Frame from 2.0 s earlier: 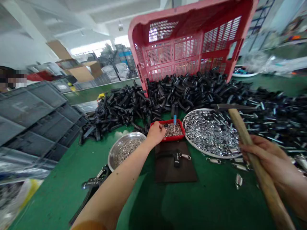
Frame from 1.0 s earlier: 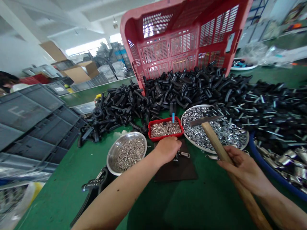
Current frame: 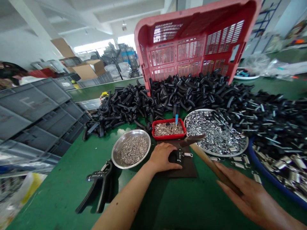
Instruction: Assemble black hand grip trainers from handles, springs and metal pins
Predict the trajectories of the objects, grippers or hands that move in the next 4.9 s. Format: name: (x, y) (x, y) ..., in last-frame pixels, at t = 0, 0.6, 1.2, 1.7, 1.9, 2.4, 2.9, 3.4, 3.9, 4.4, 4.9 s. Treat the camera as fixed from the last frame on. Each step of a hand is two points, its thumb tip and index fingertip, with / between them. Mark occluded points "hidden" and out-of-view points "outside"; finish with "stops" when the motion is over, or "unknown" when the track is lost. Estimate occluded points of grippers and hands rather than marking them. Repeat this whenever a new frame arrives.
wooden-handled hammer: (213, 166) (206, 161) (227, 142) stops
black grip trainer body with spring: (177, 156) (176, 154) (184, 149) (179, 148) (182, 149) (183, 152) (181, 154) (181, 159) (179, 159) (179, 152) (179, 157)
curved black plastic handle: hidden hidden hidden hidden (141, 117) (171, 144) (173, 148) (171, 159) (170, 163) (175, 145) (172, 147)
left hand: (182, 170)/(177, 150) (185, 168)/(174, 150) (196, 162)/(179, 144) (151, 132)/(150, 129) (142, 116)/(143, 116) (167, 128)/(173, 137) (171, 129)/(175, 139) (176, 133)/(179, 144) (180, 140)/(178, 150) (181, 150)/(175, 144) (193, 169)/(170, 143)
right hand: (221, 185)/(212, 163) (214, 178)/(205, 158) (190, 138)/(185, 142) (185, 140)/(182, 140) (185, 140)/(182, 139) (181, 145)/(181, 144) (179, 146)/(182, 149) (180, 149)/(180, 151) (177, 152)/(179, 155) (181, 141)/(180, 147) (179, 151)/(172, 146)

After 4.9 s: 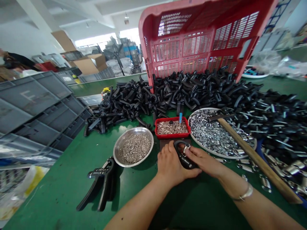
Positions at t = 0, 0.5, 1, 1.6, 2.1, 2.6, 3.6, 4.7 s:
black grip trainer body with spring: (185, 157) (186, 161) (188, 159) (179, 155) (176, 157) stops
curved black plastic handle: (177, 146) (182, 149) (183, 147) (170, 144) (169, 146) (169, 146) (169, 146) hidden
left hand: (199, 171)/(176, 142) (198, 179)/(186, 146) (202, 174)/(185, 143) (187, 169)/(177, 140) (170, 132)/(170, 129) (171, 132)/(170, 128) (171, 135)/(170, 134) (171, 141)/(173, 140)
right hand: (185, 151)/(178, 146) (189, 155)/(184, 141) (199, 129)/(188, 134) (184, 127)/(183, 127) (182, 123)/(181, 121) (181, 128)/(180, 127) (191, 146)/(190, 147) (187, 147)/(185, 147)

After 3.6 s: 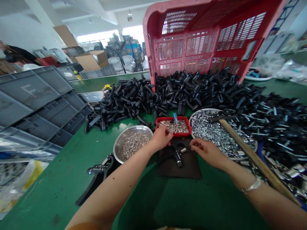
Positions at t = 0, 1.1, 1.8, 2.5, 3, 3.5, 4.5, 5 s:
wooden-handled hammer: (247, 149) (247, 149) (247, 149) (247, 149) (247, 149) (253, 150) (248, 141) (247, 144)
left hand: (171, 134)/(171, 133) (172, 140)/(174, 139) (176, 143)/(178, 142) (175, 145)/(175, 147) (186, 169)/(178, 147) (187, 170)/(177, 141) (185, 167)/(177, 148) (174, 135)/(171, 148)
right hand: (192, 146)/(190, 147) (188, 146)/(186, 147) (191, 150)/(185, 145) (192, 150)/(186, 145) (223, 144)/(221, 135) (241, 144)/(242, 142) (234, 144)/(227, 135) (185, 149)/(182, 145)

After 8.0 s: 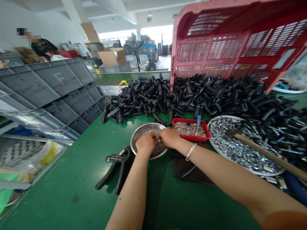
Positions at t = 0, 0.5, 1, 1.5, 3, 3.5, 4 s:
black grip trainer body with spring: (187, 165) (187, 165) (195, 160) (194, 160) (194, 165) (189, 163) (190, 164)
left hand: (156, 138)/(156, 138) (166, 136)/(167, 136) (189, 150)/(188, 151) (188, 150)/(186, 151) (199, 146)/(196, 154) (187, 144)/(190, 144) (186, 148)/(189, 148)
right hand: (161, 138)/(160, 139) (178, 138)/(175, 138) (208, 151)/(203, 147) (208, 152)/(204, 148) (199, 148)/(198, 150) (196, 155)/(195, 155) (197, 156)/(193, 155)

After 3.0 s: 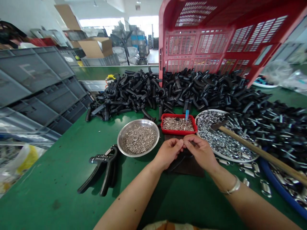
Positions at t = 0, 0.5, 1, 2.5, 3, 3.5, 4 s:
wooden-handled hammer: (255, 149) (255, 149) (255, 149) (255, 149) (261, 150) (245, 157) hidden
black grip trainer body with spring: (180, 158) (176, 157) (178, 158) (181, 156) (183, 155) stops
left hand: (184, 140)/(183, 148) (174, 139)/(177, 138) (173, 143)/(176, 143) (182, 148)/(182, 148) (182, 150)/(185, 146) (186, 165)/(186, 151) (183, 164)/(185, 151)
right hand: (185, 142)/(184, 144) (183, 148)/(183, 149) (184, 149)/(181, 149) (194, 162)/(187, 152) (253, 148)/(253, 150) (254, 173)/(245, 154) unknown

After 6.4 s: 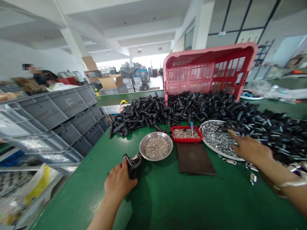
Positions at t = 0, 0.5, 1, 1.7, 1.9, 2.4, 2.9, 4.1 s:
wooden-handled hammer: (245, 146) (240, 139) stops
black plastic grip handle: hidden hidden hidden hidden (192, 117) (201, 156) (213, 158) (218, 138)
steel coil spring: (230, 161) (230, 161) (230, 161) (230, 161) (230, 161) (230, 161) (227, 161) (259, 178)
left hand: (135, 175)/(127, 159) (175, 188)/(173, 175) (191, 163)/(193, 159) (190, 164)/(193, 161) (190, 163)/(192, 160) (197, 152)/(205, 157) (225, 154)/(219, 156) (221, 142)/(219, 138)
right hand: (232, 141)/(231, 138) (167, 126)/(168, 123) (162, 130)/(162, 127) (200, 115)/(202, 113) (192, 118)/(193, 116) (209, 176)/(199, 172) (237, 166)/(233, 165) (251, 152)/(248, 150)

